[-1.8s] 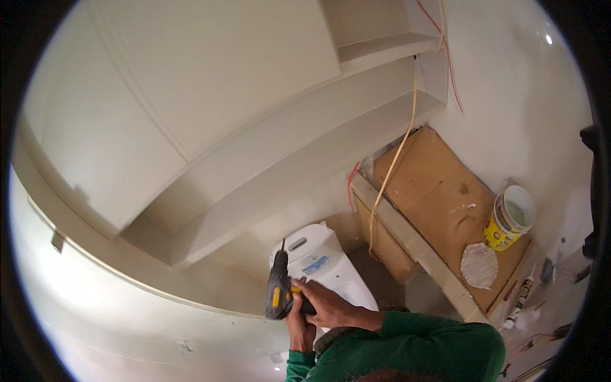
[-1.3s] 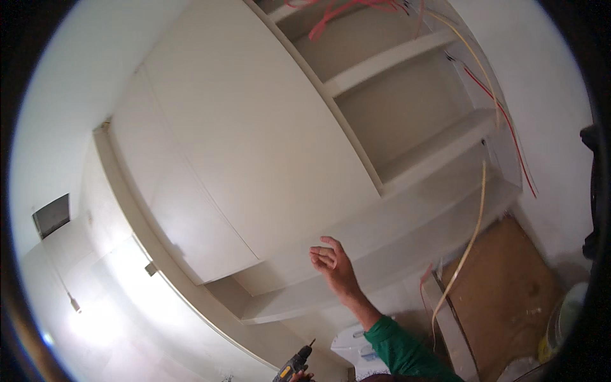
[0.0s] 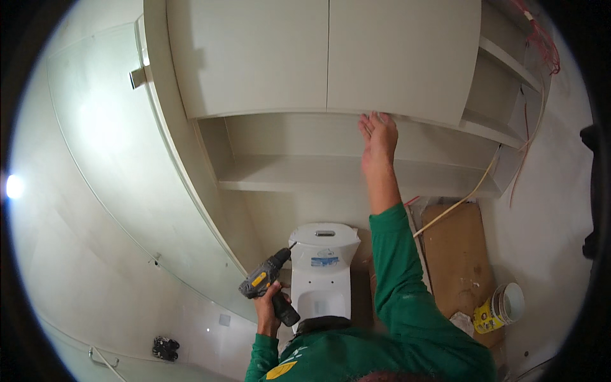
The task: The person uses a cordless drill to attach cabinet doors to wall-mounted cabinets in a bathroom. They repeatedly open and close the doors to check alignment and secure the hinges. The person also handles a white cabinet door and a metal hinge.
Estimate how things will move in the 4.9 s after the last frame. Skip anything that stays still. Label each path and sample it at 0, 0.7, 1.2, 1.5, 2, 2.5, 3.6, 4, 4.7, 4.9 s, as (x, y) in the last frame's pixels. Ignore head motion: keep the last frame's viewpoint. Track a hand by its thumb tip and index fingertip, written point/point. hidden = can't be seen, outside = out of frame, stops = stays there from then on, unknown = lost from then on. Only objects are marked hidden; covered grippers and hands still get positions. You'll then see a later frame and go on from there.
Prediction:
gray and yellow cordless drill: (264, 279) (268, 273) (336, 153) (380, 95) (388, 90) (387, 92) (387, 82) (387, 81) (361, 137) (312, 228)
white cabinet door: (401, 53) (399, 75) (544, 172) (539, 153) (535, 154) (533, 157) (529, 161) (529, 160) (522, 146) (506, 132)
left hand: (278, 284)/(275, 279) (285, 280)/(283, 271) (361, 173)/(360, 165) (403, 111)/(399, 109) (409, 105)/(406, 104) (409, 107)/(407, 107) (407, 100)/(405, 99) (408, 99)/(404, 98) (387, 159)/(383, 146) (336, 242)/(332, 232)
right hand: (374, 112)/(375, 113) (401, 130)/(386, 124) (492, 254)/(486, 241) (508, 233)/(502, 225) (508, 229)/(499, 215) (508, 226)/(502, 213) (503, 226)/(498, 212) (505, 226)/(498, 212) (495, 220)/(484, 209) (460, 212)/(445, 206)

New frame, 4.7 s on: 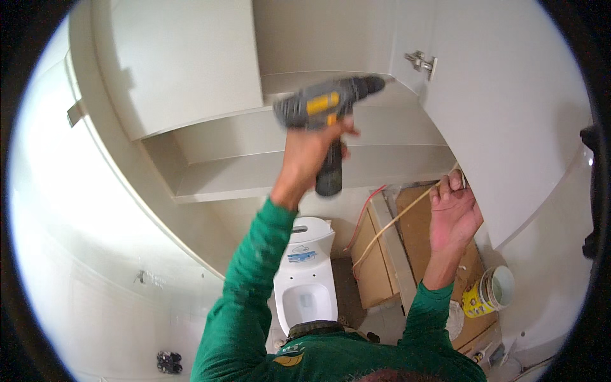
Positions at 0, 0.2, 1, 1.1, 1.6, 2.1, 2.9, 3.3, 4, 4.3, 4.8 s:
gray and yellow cordless drill: (322, 105) (281, 206) (245, 289) (246, 290) (250, 292) (251, 292) (253, 282) (265, 286) (353, 273) (372, 280) (379, 277)
white cabinet door: (501, 105) (477, 87) (350, 46) (347, 50) (337, 50) (339, 41) (328, 32) stops
left hand: (351, 124)/(347, 114) (306, 218)/(302, 209) (264, 295)/(258, 289) (263, 294)/(260, 289) (267, 295)/(265, 292) (269, 296)/(265, 292) (272, 288)/(265, 279) (290, 298)/(291, 284) (286, 285)/(289, 261) (207, 150)/(213, 138) (232, 129)/(238, 117)
right hand: (479, 185)/(465, 173) (437, 176)/(420, 170) (327, 105)/(324, 119) (322, 104)/(322, 117) (321, 95)/(325, 114) (320, 92)/(322, 108) (303, 264)/(295, 251) (292, 329)/(294, 271) (329, 302)/(332, 281) (347, 292)/(349, 278) (357, 289)/(358, 279)

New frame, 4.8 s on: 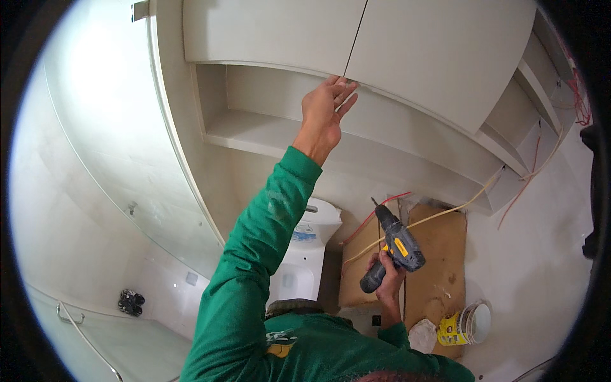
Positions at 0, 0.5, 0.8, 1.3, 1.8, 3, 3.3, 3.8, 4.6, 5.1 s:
gray and yellow cordless drill: (401, 245) (394, 234) (395, 226) (416, 182) (292, 27) (267, 22) stops
white cabinet door: (270, 32) (270, 32) outside outside (157, 25) (140, 35) stops
left hand: (340, 86)/(337, 79) (329, 80)/(323, 75) (324, 77)/(322, 74) (292, 75)/(306, 83) (155, 126)/(174, 118) (137, 132)/(155, 121) (134, 131)/(158, 118) (135, 130)/(157, 117) (142, 127)/(157, 119) (141, 128)/(156, 120)
right hand: (382, 251)/(383, 244) (376, 242)/(376, 238) (378, 236)/(376, 237) (396, 188)/(390, 173) (275, 31)/(270, 39) (250, 23)/(245, 32) stops

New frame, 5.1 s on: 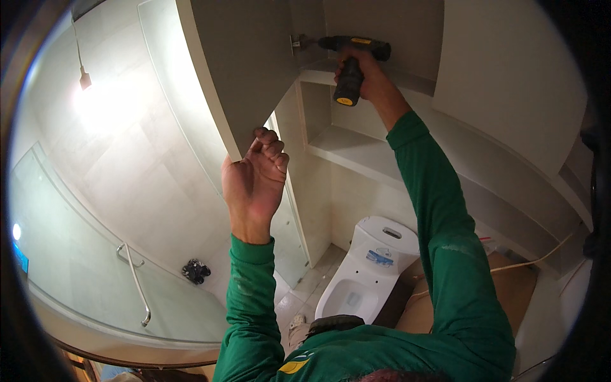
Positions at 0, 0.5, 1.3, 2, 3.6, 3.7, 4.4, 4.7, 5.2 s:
gray and yellow cordless drill: (359, 50) (358, 50) (470, 226) (470, 307) (442, 306) (442, 305) (439, 301) (441, 294) (432, 303)
white cabinet door: (241, 65) (233, 63) (339, 51) (357, 53) outside stops
left hand: (243, 136)/(255, 133) (244, 135)/(257, 132) (352, 114)/(371, 136) (405, 103)/(413, 121) (424, 127)/(430, 125) (423, 124)/(430, 122) (424, 116)/(433, 113) (421, 116)/(430, 112) (427, 123)/(434, 110)
right hand: (343, 46)/(340, 56) (344, 46)/(341, 57) (443, 222)/(447, 207) (452, 303)/(457, 293) (424, 304)/(429, 299) (425, 304)/(429, 299) (423, 297)/(422, 301) (422, 295)/(420, 299) (415, 304)/(417, 298)

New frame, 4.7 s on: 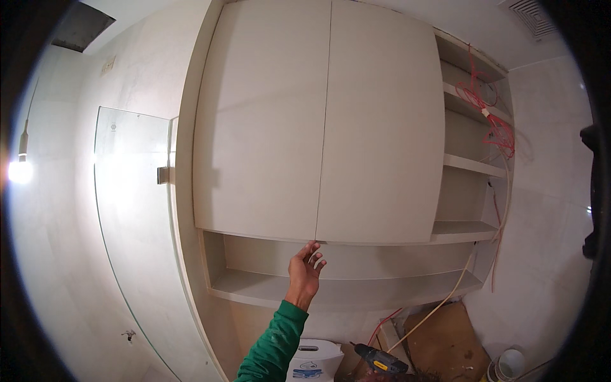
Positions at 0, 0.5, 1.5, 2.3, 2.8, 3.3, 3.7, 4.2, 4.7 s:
gray and yellow cordless drill: (382, 362) (379, 370) (351, 370) (346, 381) outside (345, 381) (345, 378) (348, 376) (360, 369)
left hand: (308, 246)/(314, 241) (315, 250)/(317, 238) outside/(331, 379) outside (308, 381)/(312, 375) (411, 239)/(423, 233) (421, 221)/(436, 219) (421, 216)/(431, 217) (312, 254)/(305, 250)
right hand: (366, 371)/(366, 375) (365, 378)/(364, 374) (344, 379)/(346, 379) outside outside outside outside outside (362, 379)/(360, 377)

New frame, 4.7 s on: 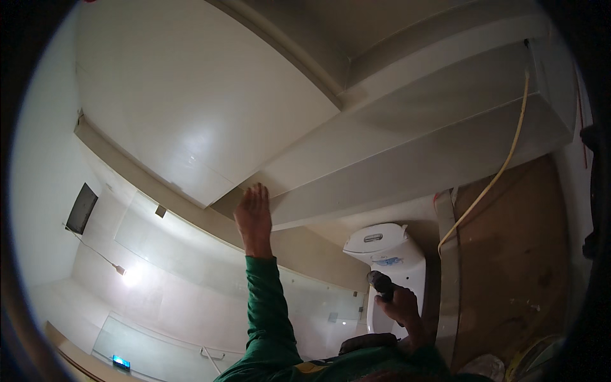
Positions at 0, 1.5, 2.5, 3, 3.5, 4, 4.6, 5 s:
gray and yellow cordless drill: (381, 284) (372, 272) hidden hidden hidden hidden hidden hidden
white cabinet door: (210, 91) (72, 144) (150, 79) (185, 66) (178, 57) stops
left hand: (244, 193)/(249, 186) (228, 323)/(202, 297) (249, 246)/(253, 232) (243, 206)/(260, 206) (316, 238)/(326, 244) (361, 305)/(360, 308) (365, 302)/(364, 305) (367, 299)/(367, 302)
right hand: (375, 300)/(384, 292) (371, 288)/(378, 284) (395, 276)/(398, 272) (394, 281)/(400, 279) (384, 287)/(391, 285) (380, 288)/(388, 286) (386, 288)/(393, 287) (390, 290)/(398, 289)

